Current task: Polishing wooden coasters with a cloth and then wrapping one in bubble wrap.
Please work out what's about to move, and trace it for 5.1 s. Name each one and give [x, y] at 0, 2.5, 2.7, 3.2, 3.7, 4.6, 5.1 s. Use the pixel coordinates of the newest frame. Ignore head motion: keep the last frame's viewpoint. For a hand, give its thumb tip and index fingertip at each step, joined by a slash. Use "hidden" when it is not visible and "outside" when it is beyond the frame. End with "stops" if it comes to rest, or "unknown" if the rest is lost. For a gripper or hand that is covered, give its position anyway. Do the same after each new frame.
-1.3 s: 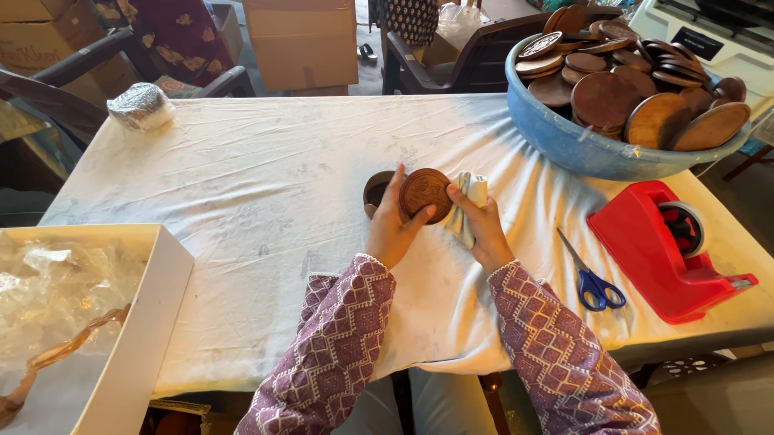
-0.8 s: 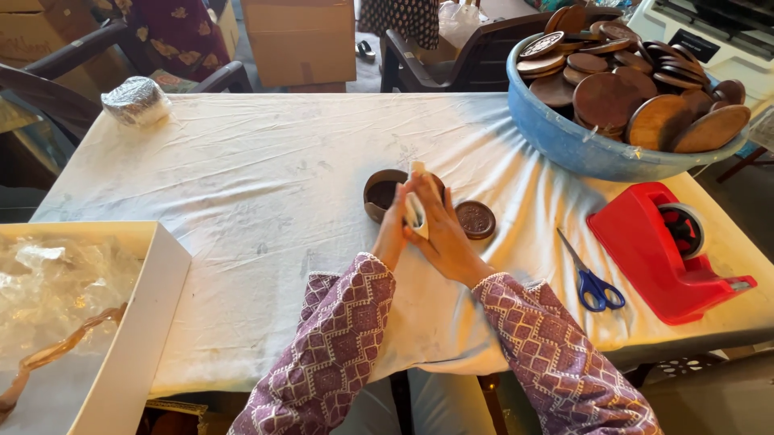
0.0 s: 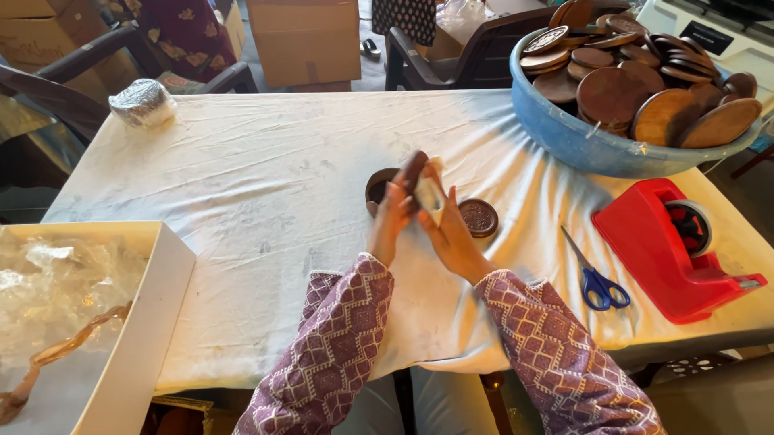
round brown wooden coaster: [412, 175] [430, 186] [430, 188] [432, 192] [418, 171] [426, 188] [423, 179]
folded pale polishing cloth: [431, 193] [465, 199] [466, 200] [473, 196] [421, 200] [466, 199] [408, 211]
left hand: [390, 182]/[409, 164] [535, 411]/[582, 432] [496, 296]/[540, 325] [412, 176]/[394, 158] [390, 166]/[418, 170] [430, 188]/[404, 156] [385, 174]/[411, 171]
right hand: [416, 218]/[421, 176] [453, 183]/[455, 183] [454, 184]/[456, 182] [456, 184]/[456, 180] [416, 209]/[421, 171] [452, 186]/[447, 182] [397, 233]/[399, 187]

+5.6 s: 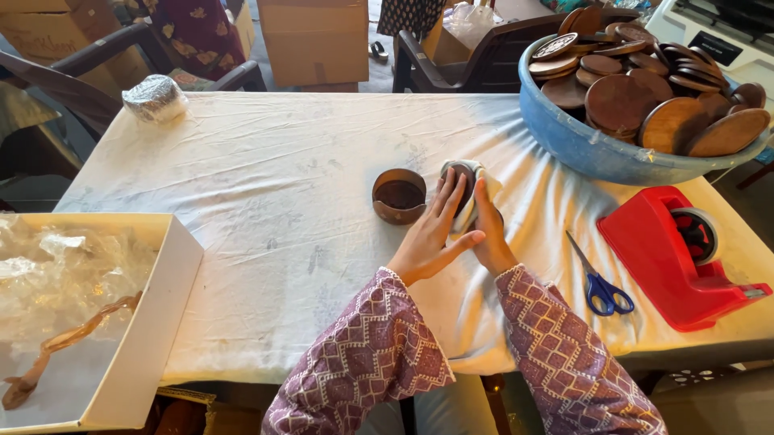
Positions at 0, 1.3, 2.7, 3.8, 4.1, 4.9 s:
round brown wooden coaster: [457, 188] hidden [445, 199] [437, 184] [432, 185] [384, 200]
folded pale polishing cloth: [474, 193] [459, 196] [482, 192] [467, 197] [472, 194] [510, 182]
left hand: [481, 235]/[461, 174] [444, 199]/[461, 193] [445, 206]/[441, 187] [429, 192]/[409, 162] [414, 183]/[413, 180] [374, 177]/[372, 178]
right hand: [481, 184]/[454, 181] [449, 196]/[460, 159] [465, 187]/[467, 176] [451, 191]/[453, 191] [460, 183]/[457, 185] [503, 172]/[502, 171]

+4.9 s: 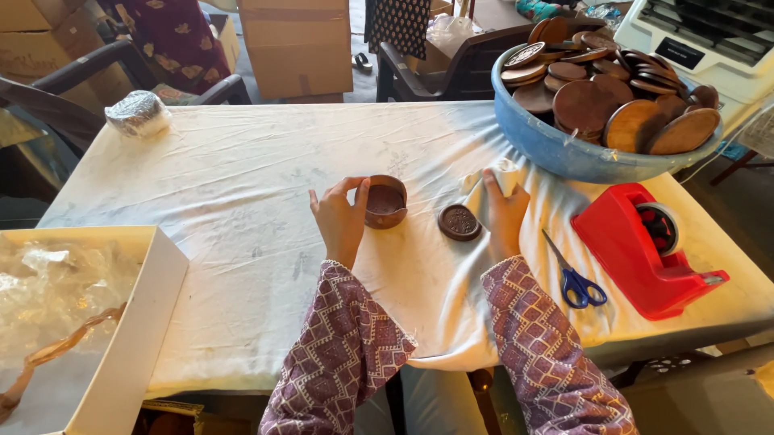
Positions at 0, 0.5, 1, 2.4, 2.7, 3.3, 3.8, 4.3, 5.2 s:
round carved wooden coaster: [458, 222] hidden hidden [426, 202] [426, 200] [418, 203] [403, 202] [441, 201] [415, 209]
folded pale polishing cloth: [498, 181] [450, 215] [431, 208] [449, 193] [442, 231] [456, 199] [451, 200] [453, 189] [428, 211]
left hand: [366, 180]/[365, 182] [358, 173]/[356, 175] [414, 204]/[436, 208] [447, 228]/[421, 173] [447, 227]/[418, 170] [436, 227]/[423, 176] [408, 192]/[396, 186] [452, 231]/[440, 183] [405, 192]/[425, 186]
right hand: [491, 172]/[491, 171] [437, 236]/[452, 199] [431, 219]/[442, 190] [452, 190]/[434, 179] [452, 189]/[424, 187] [440, 195]/[436, 189] [441, 195]/[440, 190] [459, 191]/[442, 182] [422, 215]/[425, 180]

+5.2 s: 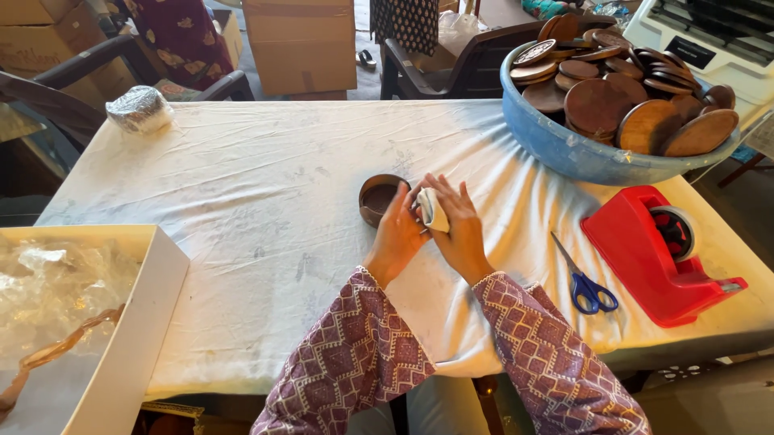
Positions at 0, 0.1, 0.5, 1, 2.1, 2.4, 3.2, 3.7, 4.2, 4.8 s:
round carved wooden coaster: [420, 207] [413, 203] [420, 193] [454, 195] [447, 198] [435, 193] [437, 205] [441, 198] [418, 209] [439, 192]
folded pale polishing cloth: [432, 209] [425, 210] [431, 201] [495, 189] [449, 180] [471, 192] [435, 215] [487, 196] [429, 199] [462, 200]
left hand: [409, 190]/[429, 184] [393, 185]/[426, 180] [392, 187]/[411, 167] [425, 197]/[421, 171] [468, 244]/[445, 185] [462, 241]/[443, 186] [456, 232]/[443, 177] [438, 205]/[410, 169] [410, 189]/[434, 199] [462, 232]/[445, 182]
right hand: [426, 213]/[430, 177] [412, 222]/[420, 179] [414, 213]/[431, 168] [477, 176]/[474, 167] [470, 179]/[441, 181] [464, 184]/[454, 184] [461, 184]/[430, 182] [467, 185]/[467, 176] [419, 222]/[430, 170] [467, 181]/[441, 178]

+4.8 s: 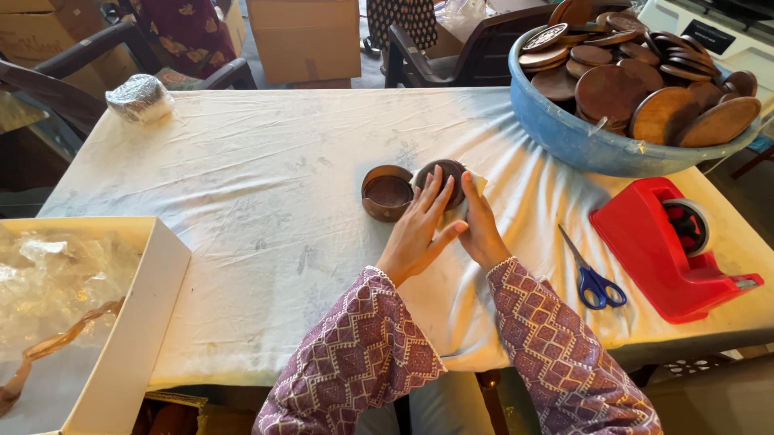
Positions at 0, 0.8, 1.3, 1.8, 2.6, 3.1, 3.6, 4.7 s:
round carved wooden coaster: [444, 185] [434, 183] [448, 180] [422, 179] [466, 205] [441, 192] stops
folded pale polishing cloth: [467, 193] [442, 189] [434, 170] [470, 194] [457, 175] [453, 181] [468, 192] [463, 183]
left hand: [467, 226]/[449, 175] [410, 180]/[436, 177] [451, 217]/[449, 174] [425, 195]/[421, 172] [465, 231]/[456, 192] [472, 239]/[436, 178] [443, 201]/[413, 160] [439, 198]/[428, 167]
right hand: [472, 174]/[446, 171] [429, 202]/[449, 157] [472, 178]/[451, 169] [451, 182]/[451, 178] [485, 174]/[469, 157] [465, 178]/[438, 173] [459, 180]/[451, 178] [449, 182]/[452, 170]

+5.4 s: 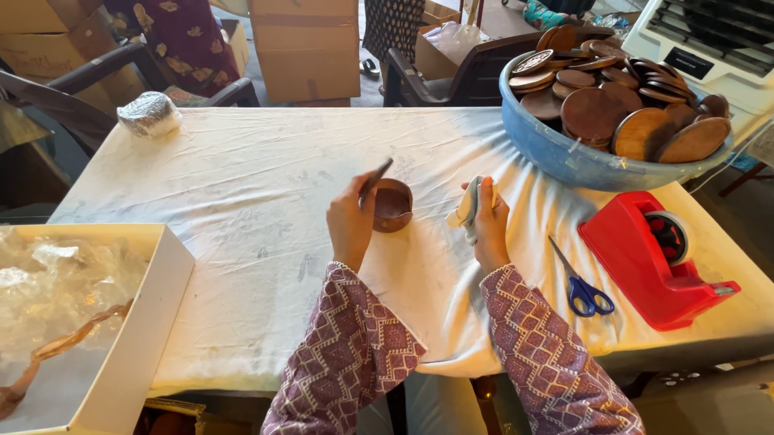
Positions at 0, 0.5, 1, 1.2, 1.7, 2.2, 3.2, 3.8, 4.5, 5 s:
round carved wooden coaster: [375, 178] [387, 201] [424, 212] [426, 212] [416, 203] [414, 201] [425, 202] stops
folded pale polishing cloth: [470, 204] [443, 219] [454, 223] [463, 207] [459, 204] [457, 205] [488, 196] [554, 200] [601, 185] [601, 185]
round wooden coaster holder: [388, 205] [388, 205] [424, 218] [426, 217] [416, 207] [414, 206] [425, 206] stops
left hand: [375, 186]/[368, 175] [366, 195]/[360, 188] [406, 215]/[396, 215] [401, 204]/[390, 197] [390, 198]/[388, 203] [419, 232]/[386, 171] [408, 204]/[378, 168] [374, 176]/[369, 173] [385, 186]/[390, 185] [363, 171]/[367, 170]
right hand: [488, 179]/[464, 188] [449, 192]/[433, 192] [455, 191]/[444, 195] [440, 205]/[454, 196] [437, 219]/[451, 180] [436, 204]/[446, 202] [476, 182]/[500, 185] [488, 202]/[526, 194] [573, 265]/[562, 245] outside

